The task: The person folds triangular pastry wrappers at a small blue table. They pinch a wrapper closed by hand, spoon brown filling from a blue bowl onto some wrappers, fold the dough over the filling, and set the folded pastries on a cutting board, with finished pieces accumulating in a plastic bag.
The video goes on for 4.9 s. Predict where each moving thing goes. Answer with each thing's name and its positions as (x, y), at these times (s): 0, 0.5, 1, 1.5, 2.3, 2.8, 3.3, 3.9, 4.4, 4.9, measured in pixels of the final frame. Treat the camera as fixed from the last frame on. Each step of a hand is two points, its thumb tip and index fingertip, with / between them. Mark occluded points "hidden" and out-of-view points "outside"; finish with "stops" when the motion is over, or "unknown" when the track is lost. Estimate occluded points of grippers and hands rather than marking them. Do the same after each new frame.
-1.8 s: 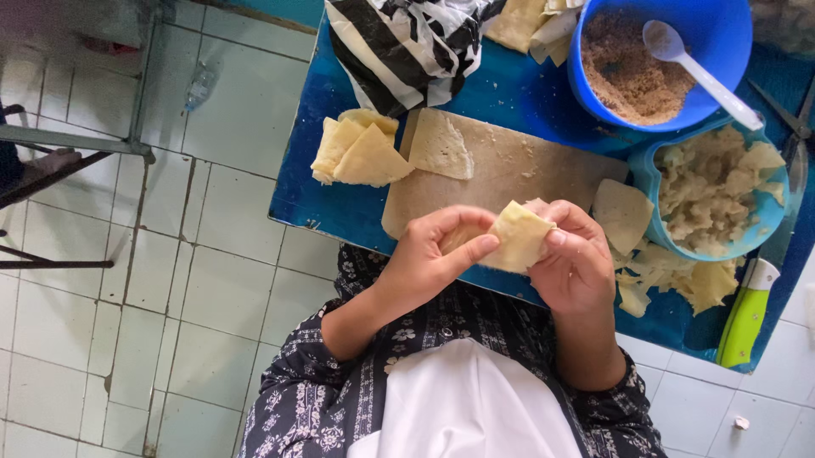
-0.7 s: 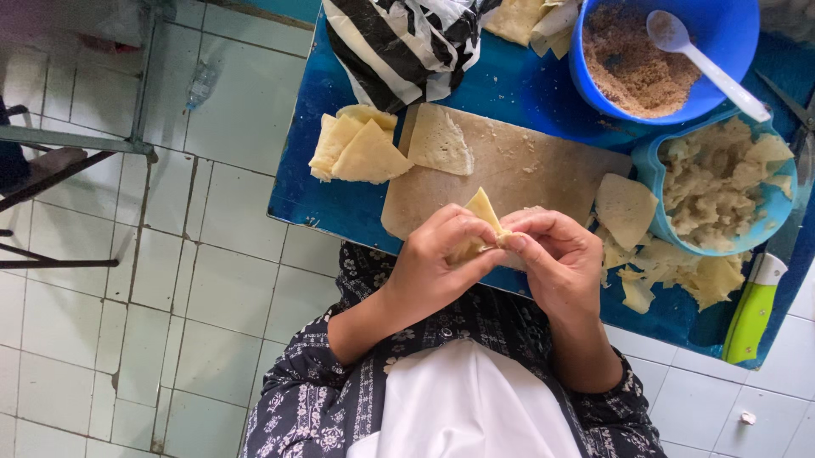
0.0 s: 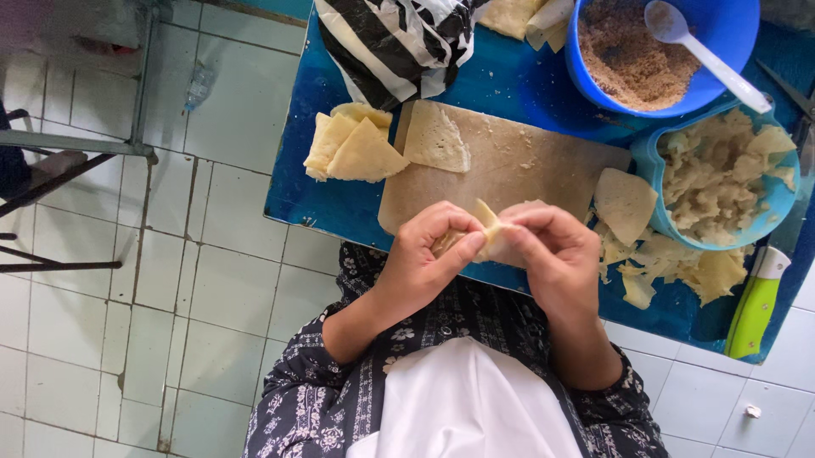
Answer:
small stack of pale yellow pastry wrappers: (474, 234) (427, 211) (437, 223) (409, 202) (353, 160) (413, 183) (411, 204) (432, 210) (432, 202) (433, 194)
thin whitish pastry wrapper: hidden (578, 199) (614, 188) stops
pale yellow triangular wrapper: hidden hidden hidden (522, 203) (449, 146) (454, 139) (463, 131) stops
pale yellow triangular wrapper: hidden hidden hidden hidden hidden hidden (467, 214) (472, 200) (459, 152) (446, 156)
left hand: (478, 239)/(476, 237) (397, 200)/(410, 194) (406, 209)/(419, 207) (448, 135)/(458, 104) (377, 154)/(375, 119) (428, 181)/(435, 162) (432, 208)/(440, 164) (465, 221)/(445, 217) (459, 155)/(445, 140) (407, 177)/(436, 126)
right hand: (511, 230)/(510, 224) (630, 205)/(620, 194) (533, 222)/(519, 202) (554, 202)/(545, 193) (465, 126)/(465, 117) (482, 129)/(483, 122) (487, 205)/(492, 184) (494, 187)/(496, 178) (491, 147)/(497, 140) (488, 165)/(490, 149)

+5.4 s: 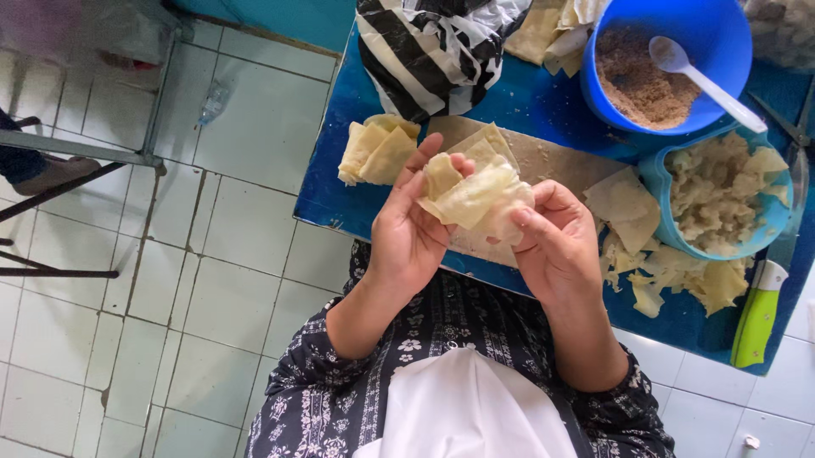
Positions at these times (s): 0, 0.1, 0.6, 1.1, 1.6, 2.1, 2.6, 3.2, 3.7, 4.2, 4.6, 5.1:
small stack of pale yellow pastry wrappers: (463, 195) (467, 200) (474, 209) (476, 222) (471, 226) (444, 215) (414, 202) (466, 212) (473, 206) (406, 187) (445, 223) (465, 246)
thin translucent pastry wrapper: (507, 218) (508, 214) (505, 217) (620, 185) (623, 195) stops
pale yellow triangular wrapper: hidden hidden hidden hidden (485, 218) (479, 192) (476, 169) stops
thin whitish pastry wrapper: hidden hidden hidden hidden hidden hidden hidden hidden hidden (503, 203) (505, 215) (497, 241)
left hand: (414, 171)/(440, 137) (431, 185)/(449, 146) (467, 217)/(466, 169) (466, 211)/(475, 203) (478, 240)/(472, 225) (467, 210)/(457, 208) (376, 172)/(418, 140) (447, 203)/(450, 146) (460, 215)/(456, 208) (384, 191)/(381, 184) (463, 232)/(466, 205) (485, 242)/(487, 230)
right hand: (524, 209)/(526, 202) (517, 211)/(525, 201) (526, 207)/(526, 192) (589, 209)/(605, 193) (506, 224)/(500, 211) (501, 191)/(505, 185) (499, 182)/(502, 171) (485, 221)/(481, 211) (485, 225)/(487, 215) (534, 212)/(516, 185) (520, 245)/(521, 221) (522, 249)/(504, 212)

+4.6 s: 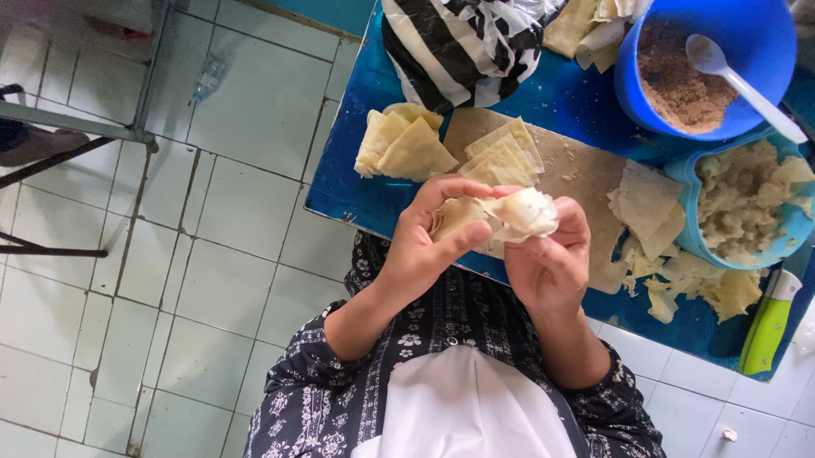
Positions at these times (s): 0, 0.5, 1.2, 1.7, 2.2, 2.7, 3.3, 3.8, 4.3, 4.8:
small stack of pale yellow pastry wrappers: (460, 219) (480, 244) (514, 202) (513, 208) (517, 202) (538, 225) (641, 238) (591, 222) (521, 244) (683, 205)
thin whitish pastry wrapper: (525, 214) (513, 240) (591, 210) (632, 206) stops
left hand: (478, 229)/(481, 201) (501, 241)/(503, 228) (496, 189)/(513, 143) (497, 243)/(493, 168) (492, 235)/(484, 162) (528, 242)/(547, 201) (548, 205)/(594, 185) (589, 247)/(597, 226) (510, 258)/(514, 243) (385, 159)/(384, 139)
right hand: (535, 244)/(538, 220) (537, 249)/(520, 210) (597, 221)/(617, 203) (506, 225)/(530, 213) (517, 229)/(550, 199) (552, 230)/(552, 221) (668, 253)/(679, 236) (597, 246)/(608, 218) (527, 248)/(526, 233) (639, 232)/(648, 225)

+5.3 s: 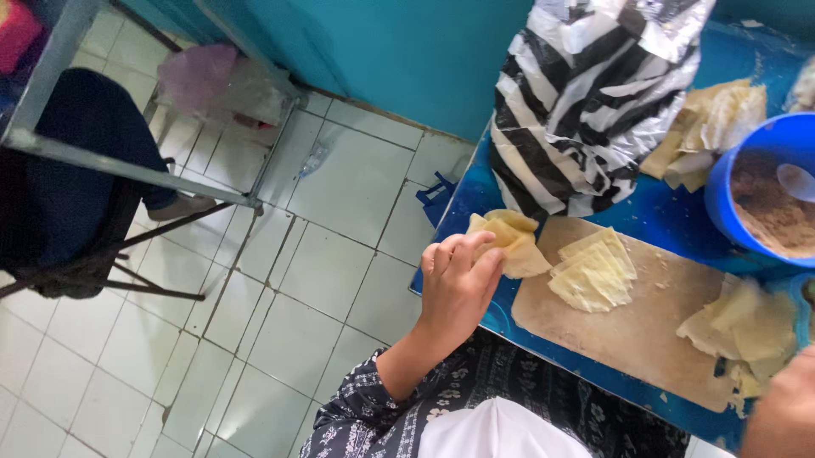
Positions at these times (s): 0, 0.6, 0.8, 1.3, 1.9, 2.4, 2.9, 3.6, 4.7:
folded yellow pastry wrappers: (514, 248) (515, 263) (537, 264) (562, 284) (548, 309) (520, 299) (508, 290) (488, 245) (491, 235)
pale yellow triangular wrapper: hidden hidden hidden hidden hidden hidden hidden (437, 257) (578, 285)
left hand: (499, 263)/(500, 251) (486, 257)/(499, 247) (495, 266)/(504, 249) (490, 245)/(497, 228) (525, 299)/(528, 285) (503, 300)/(492, 263) (479, 285)/(463, 242) (444, 249)/(430, 243) (560, 285)/(545, 292)
right hand: (773, 340)/(786, 330) (515, 281)/(524, 268) (531, 276)/(535, 260) (581, 283)/(578, 270) (558, 300)/(554, 300) (533, 308)/(533, 296) (543, 289)/(542, 276) (502, 260)/(499, 226) (591, 283)/(605, 285)

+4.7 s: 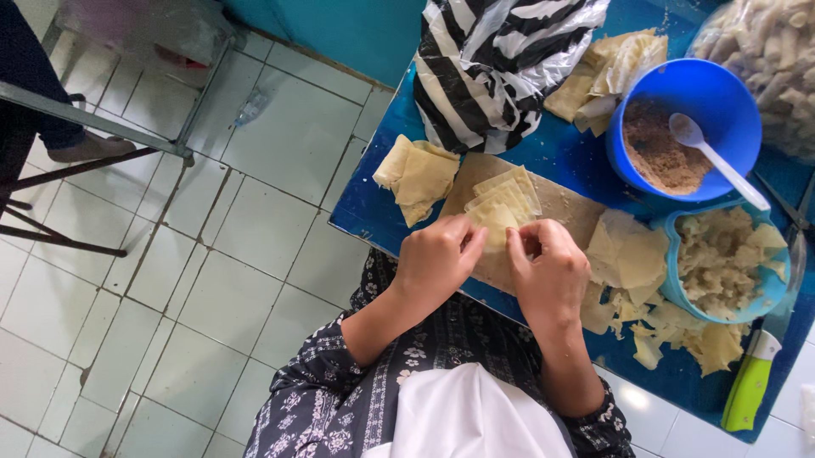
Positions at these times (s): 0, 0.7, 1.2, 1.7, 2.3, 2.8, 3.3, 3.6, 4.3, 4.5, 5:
pale yellow triangular wrapper: hidden (414, 189) (435, 185) (440, 204) (428, 180) (530, 212) (487, 242) (492, 246) (498, 239) stops
left hand: (483, 231)/(470, 239) (407, 225)/(410, 216) (439, 187)/(437, 163) (439, 200)/(437, 188) (392, 186)/(397, 179) (426, 168)/(424, 160) (478, 243)/(472, 234) (476, 235)/(470, 226) (447, 241)/(455, 225) (446, 241)/(450, 222) (458, 240)/(461, 232)
right hand: (512, 230)/(524, 232) (443, 200)/(438, 191) (460, 169)/(458, 164) (454, 182)/(452, 190) (478, 164)/(471, 164) (600, 211)/(581, 201) (509, 242)/(509, 230) (497, 243)/(503, 234) (644, 309)/(659, 295) (638, 301)/(654, 284) (667, 313)/(700, 311)

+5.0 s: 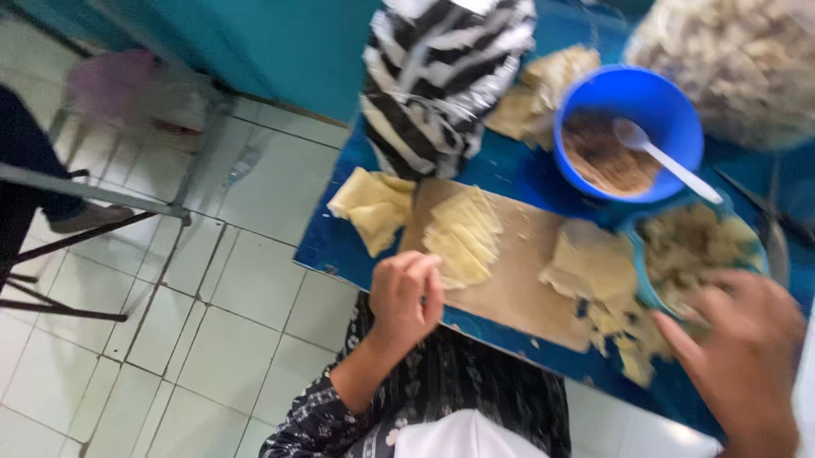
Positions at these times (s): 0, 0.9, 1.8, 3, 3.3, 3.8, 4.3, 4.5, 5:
left hand: (434, 268)/(434, 259) (459, 256)/(452, 248) (462, 264)/(453, 229) (462, 263)/(452, 230) (462, 265)/(453, 232) (464, 265)/(455, 232) (464, 260)/(454, 227) (463, 255)/(453, 223) (455, 262)/(447, 232)
right hand: (663, 321)/(694, 316) (547, 256)/(484, 225) (544, 241)/(479, 218) (551, 223)/(507, 177) (550, 220)/(520, 179) (549, 241)/(520, 204) (539, 279)/(488, 233) (540, 254)/(477, 222) (534, 231)/(493, 192)

